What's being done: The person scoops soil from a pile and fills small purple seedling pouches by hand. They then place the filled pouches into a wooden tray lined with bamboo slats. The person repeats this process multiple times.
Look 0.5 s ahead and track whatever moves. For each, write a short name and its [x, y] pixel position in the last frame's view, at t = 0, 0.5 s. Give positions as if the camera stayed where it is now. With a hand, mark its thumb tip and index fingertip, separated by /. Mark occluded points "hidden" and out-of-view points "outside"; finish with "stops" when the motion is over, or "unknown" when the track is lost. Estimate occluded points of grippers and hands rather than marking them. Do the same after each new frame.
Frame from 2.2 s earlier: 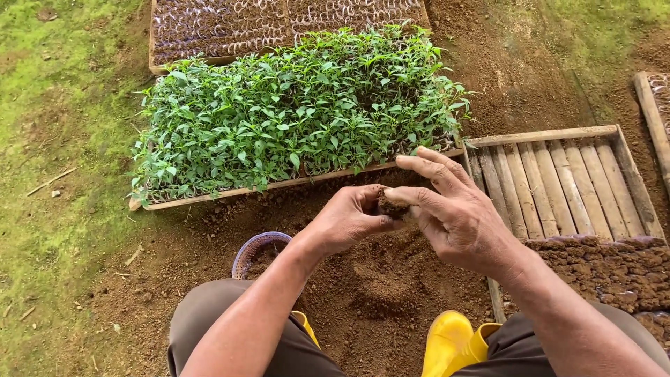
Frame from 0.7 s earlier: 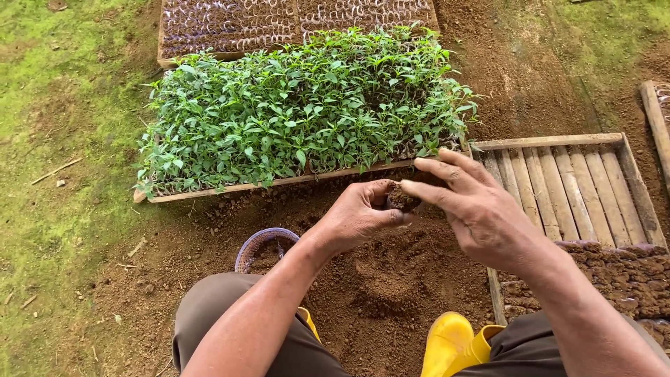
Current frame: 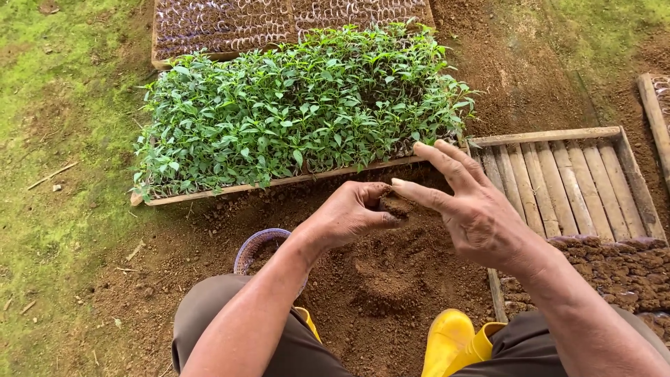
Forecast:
small purple seedling pouch: [395, 204] [383, 215]
left hand: [406, 223]/[415, 205] [402, 238]/[400, 176]
right hand: [463, 208]/[397, 181] [395, 237]/[398, 208]

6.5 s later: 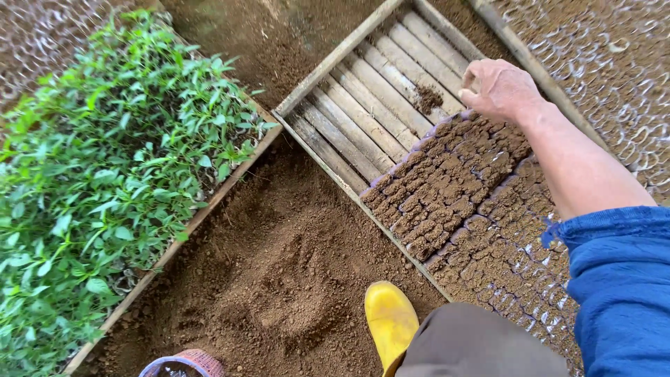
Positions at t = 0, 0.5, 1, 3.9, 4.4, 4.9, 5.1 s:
right hand: [464, 94]/[468, 89] [335, 249]/[294, 204] [336, 337]/[306, 322] [565, 118]/[560, 137] [418, 192]/[407, 170] unknown

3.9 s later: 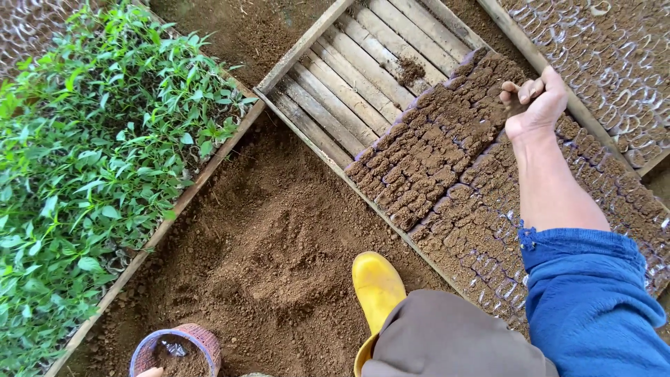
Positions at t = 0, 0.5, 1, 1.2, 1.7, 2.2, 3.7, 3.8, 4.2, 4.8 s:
small purple seedling pouch: [174, 349] [174, 349] [174, 349] [174, 349] [164, 352] outside [170, 301] [173, 300] [166, 317] [181, 322]
right hand: [541, 72]/[536, 91] [398, 150]/[388, 131] unknown

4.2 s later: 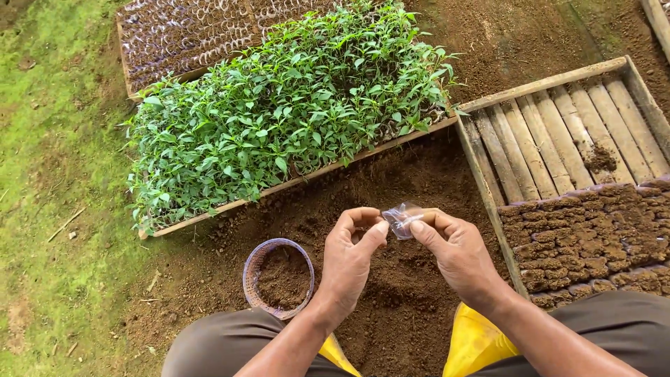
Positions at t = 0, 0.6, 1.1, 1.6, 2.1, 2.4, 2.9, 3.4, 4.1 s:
small purple seedling pouch: [400, 221] [400, 232] [398, 236] [400, 234] [398, 234] [401, 233] [403, 233] [398, 233] [328, 231]
left hand: [389, 226]/[384, 214] [383, 227]/[377, 225] [391, 238]/[391, 242] [386, 235]/[394, 234] [380, 244]/[392, 230] [385, 259]/[399, 237] [379, 258]/[394, 238] [379, 262]/[391, 226] [325, 262]/[328, 231]
right hand: [411, 221]/[401, 230] [417, 226]/[409, 231] [412, 232]/[409, 232] [415, 231]/[411, 231] [415, 231]/[408, 231] [418, 229]/[408, 230] [418, 233]/[411, 233] [410, 230]/[403, 224] [368, 239]/[382, 211]

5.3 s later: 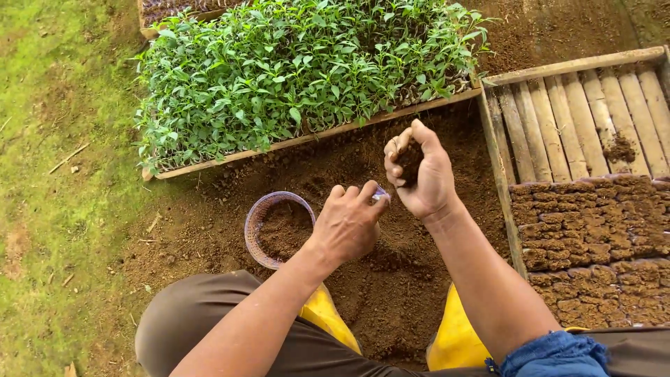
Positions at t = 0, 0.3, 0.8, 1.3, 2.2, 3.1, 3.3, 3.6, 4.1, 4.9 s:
small purple seedling pouch: [380, 195] [381, 195] [382, 191] [364, 182] [360, 180] [365, 182] [360, 183] [364, 188] [366, 180] [373, 190]
left hand: [367, 216]/[383, 200] [373, 222]/[379, 212] [370, 222]/[382, 207] [357, 206]/[369, 181] [378, 196]/[375, 166] [379, 198]/[378, 173] [379, 197]/[379, 171] [383, 202]/[380, 175] [380, 195]/[376, 172] [385, 207]/[380, 176]
right hand: [414, 123]/[400, 147] [402, 131]/[395, 161] [400, 138]/[400, 178] [373, 201]/[363, 168] [366, 197]/[350, 174] [404, 173]/[369, 176] [376, 192]/[359, 187] [364, 194]/[365, 191] [396, 153]/[385, 146] [407, 188]/[401, 198]

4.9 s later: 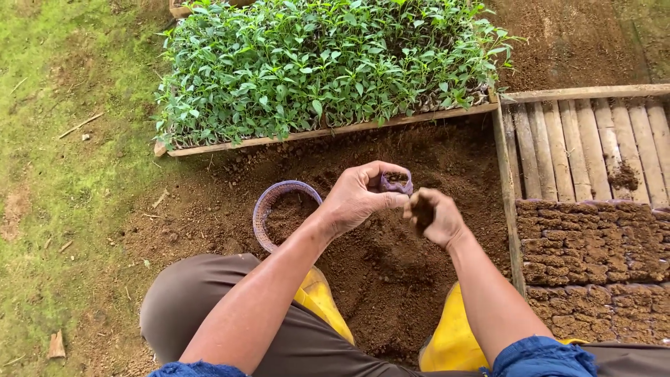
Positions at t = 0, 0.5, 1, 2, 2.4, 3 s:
small purple seedling pouch: [396, 183] [407, 203] [405, 202] [378, 179] [388, 177] [387, 197]
left hand: [407, 200]/[403, 171] [418, 224]/[418, 194] [416, 224]/[415, 201] [398, 198]/[396, 170] [403, 200]/[398, 172] [382, 220]/[391, 155]
right hand: [420, 190]/[413, 199] [466, 118]/[461, 151] [429, 137]/[434, 177] [391, 168]/[389, 187] [412, 181]/[402, 160] [391, 213]/[393, 185]

